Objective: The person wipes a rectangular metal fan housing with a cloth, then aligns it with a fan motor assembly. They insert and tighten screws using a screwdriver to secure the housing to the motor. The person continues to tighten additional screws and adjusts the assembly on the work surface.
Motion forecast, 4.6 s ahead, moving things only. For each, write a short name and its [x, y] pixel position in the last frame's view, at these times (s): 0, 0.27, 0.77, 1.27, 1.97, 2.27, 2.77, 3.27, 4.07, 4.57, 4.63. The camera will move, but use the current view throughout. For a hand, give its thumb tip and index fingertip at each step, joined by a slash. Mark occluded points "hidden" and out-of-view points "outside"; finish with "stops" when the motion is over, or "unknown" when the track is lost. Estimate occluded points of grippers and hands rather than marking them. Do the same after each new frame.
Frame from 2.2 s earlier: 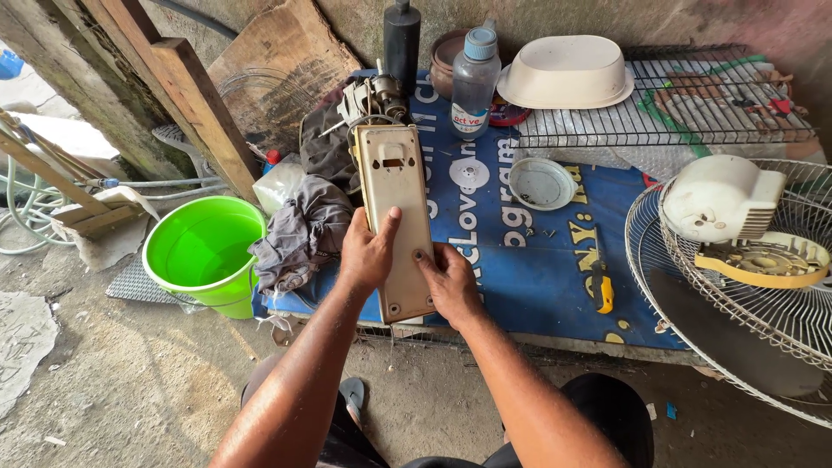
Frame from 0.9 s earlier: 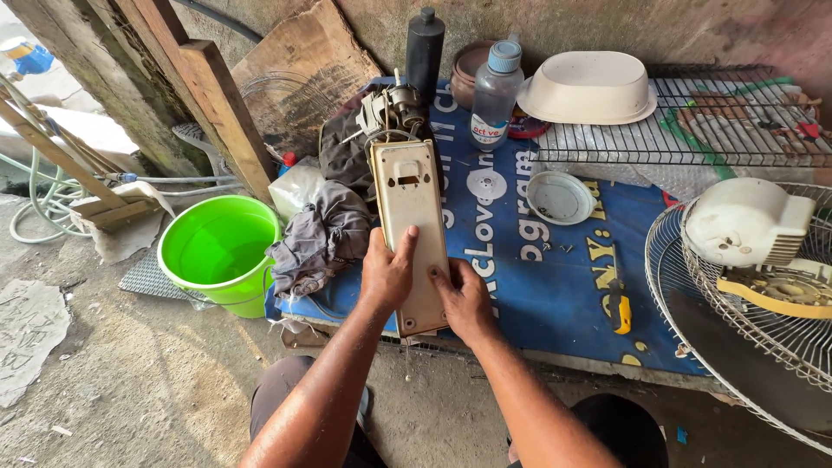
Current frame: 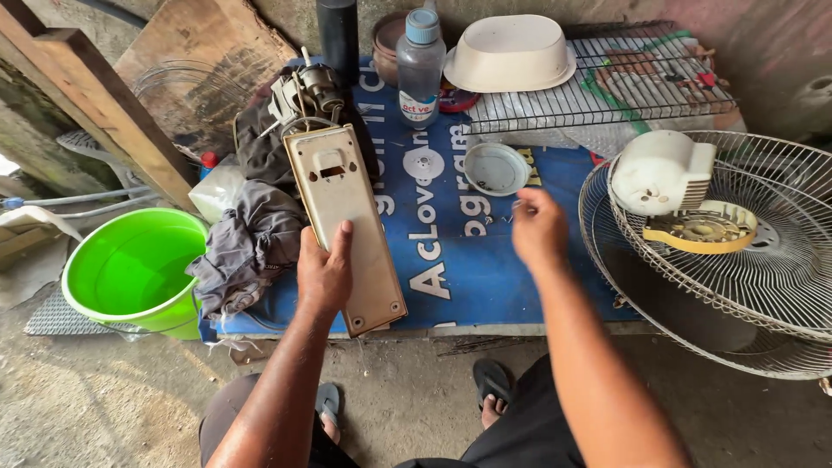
small metal screw: hidden hidden [515, 204] [357, 139] hidden hidden hidden hidden hidden hidden hidden
right hand: [516, 206]/[518, 197] [524, 210]/[525, 206] [515, 198]/[518, 197] [365, 145]/[365, 132] [306, 144]/[297, 135] [306, 145]/[297, 136] [304, 144]/[303, 137] [304, 146]/[298, 136] [303, 145]/[305, 141] [303, 143]/[312, 142] [304, 150]/[312, 142]

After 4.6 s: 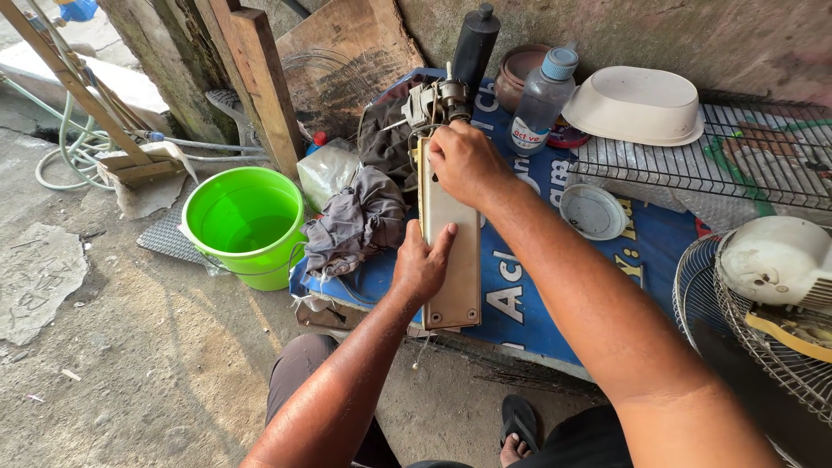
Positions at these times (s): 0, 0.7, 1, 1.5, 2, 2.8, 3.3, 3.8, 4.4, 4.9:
small metal screw: hidden hidden [446, 144] hidden hidden hidden [424, 151] [426, 150] hidden hidden
right hand: [430, 158]/[439, 152] [440, 152]/[440, 146] [451, 148]/[452, 139] [429, 152]/[428, 146] [424, 152]/[424, 149] [427, 154]/[428, 148] [434, 146]/[436, 141] [430, 147]/[432, 141] [426, 153]/[431, 148] [421, 150]/[432, 150]

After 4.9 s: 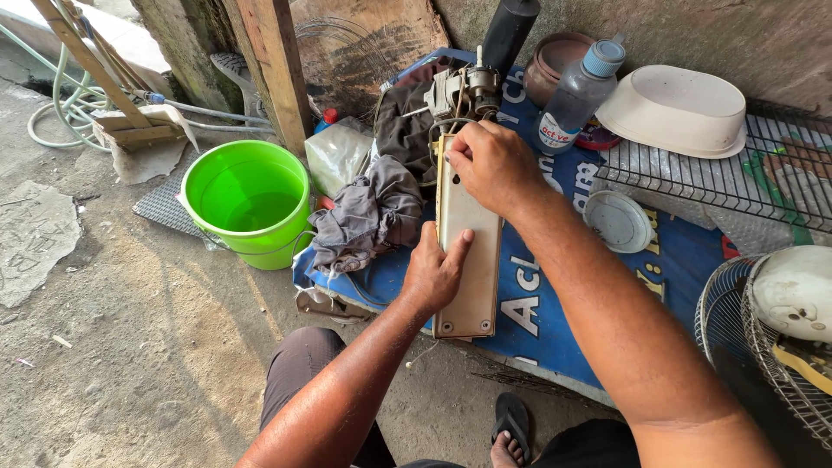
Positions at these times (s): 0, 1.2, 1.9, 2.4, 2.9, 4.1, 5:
rectangular beige fan housing: [468, 235] [468, 235] [470, 236] [474, 246] [470, 248] stops
yellow and black screwdriver: [675, 330] [675, 330] [675, 330] [675, 330] hidden [611, 215] [518, 178]
left hand: [470, 232]/[447, 242] [470, 232]/[449, 240] [472, 235]/[449, 241] [472, 237]/[453, 240] [472, 238]/[452, 239] [463, 204]/[431, 166] [459, 203]/[441, 159]
right hand: [450, 150]/[462, 152] [454, 156]/[460, 153] [454, 155]/[462, 154] [485, 212]/[497, 171] [629, 323]/[662, 296] [630, 239]/[653, 213] [533, 192]/[531, 174]

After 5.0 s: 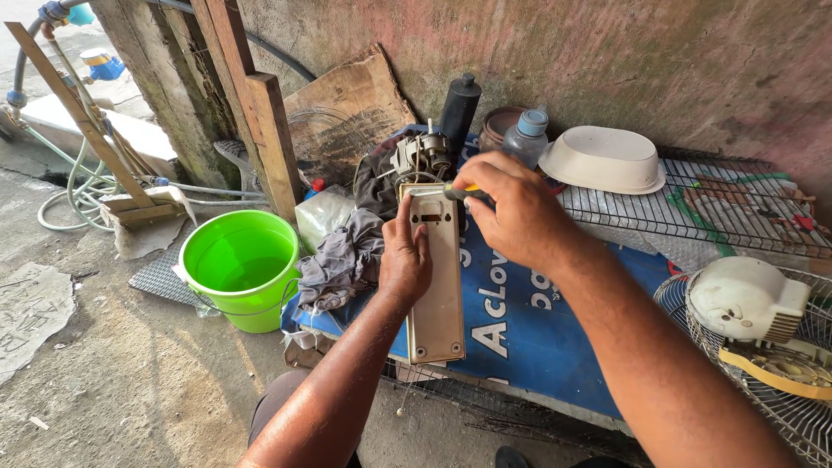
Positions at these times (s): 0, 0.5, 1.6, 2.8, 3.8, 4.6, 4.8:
yellow and black screwdriver: [458, 194] [438, 183] [431, 161] [433, 151] [432, 166] stops
left hand: [424, 230]/[405, 194] [422, 230]/[403, 194] [415, 230]/[398, 196] [418, 230]/[388, 195] stops
right hand: [469, 202]/[464, 188] [449, 181]/[438, 169] [430, 172]/[438, 141] [420, 156]/[446, 133] [426, 176]/[430, 142] [416, 169]/[427, 144] [414, 159]/[434, 136]

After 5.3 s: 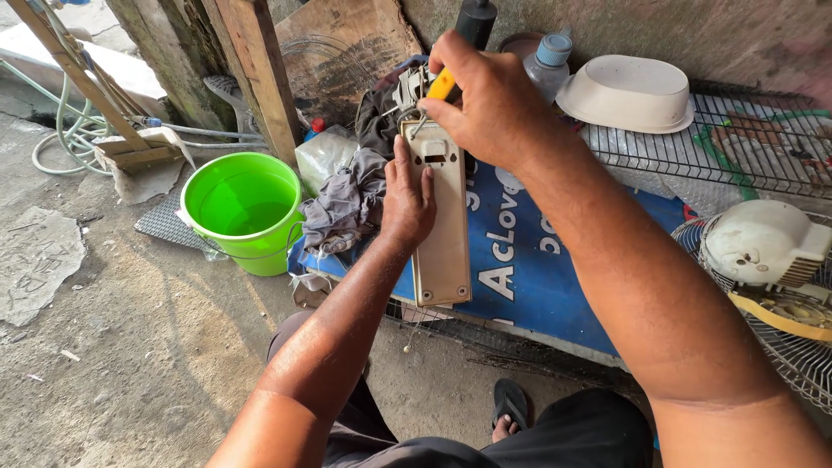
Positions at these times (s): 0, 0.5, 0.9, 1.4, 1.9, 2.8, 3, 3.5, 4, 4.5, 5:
yellow and black screwdriver: [438, 91] [448, 90] [453, 97] [453, 100] [448, 94] [443, 91] [440, 90] [439, 86] [439, 85] [436, 92] [437, 95]
left hand: [427, 172]/[394, 136] [426, 172]/[393, 137] [425, 178]/[394, 145] [427, 177]/[393, 148] [429, 163]/[404, 142] stops
right hand: [421, 101]/[439, 64] [432, 104]/[457, 55] [437, 110]/[456, 57] [448, 109]/[447, 47] [454, 107]/[432, 62] [431, 103]/[445, 71] [433, 103]/[435, 66] [421, 93]/[440, 52] [426, 101]/[441, 64] [431, 104]/[428, 61] [434, 105]/[422, 56]

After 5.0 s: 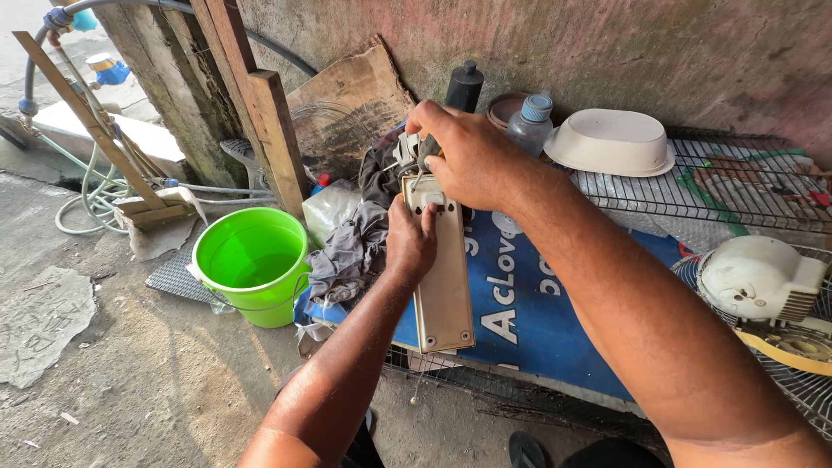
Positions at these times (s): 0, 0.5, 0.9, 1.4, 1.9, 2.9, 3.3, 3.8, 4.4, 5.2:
right hand: [426, 160]/[413, 120] [417, 161]/[423, 121] [420, 152]/[443, 122] [446, 158]/[424, 151] [438, 173]/[430, 152] [439, 167]/[427, 154] [428, 153]/[444, 138] [441, 157]/[431, 134] [428, 168]/[428, 151] [436, 168]/[417, 157]

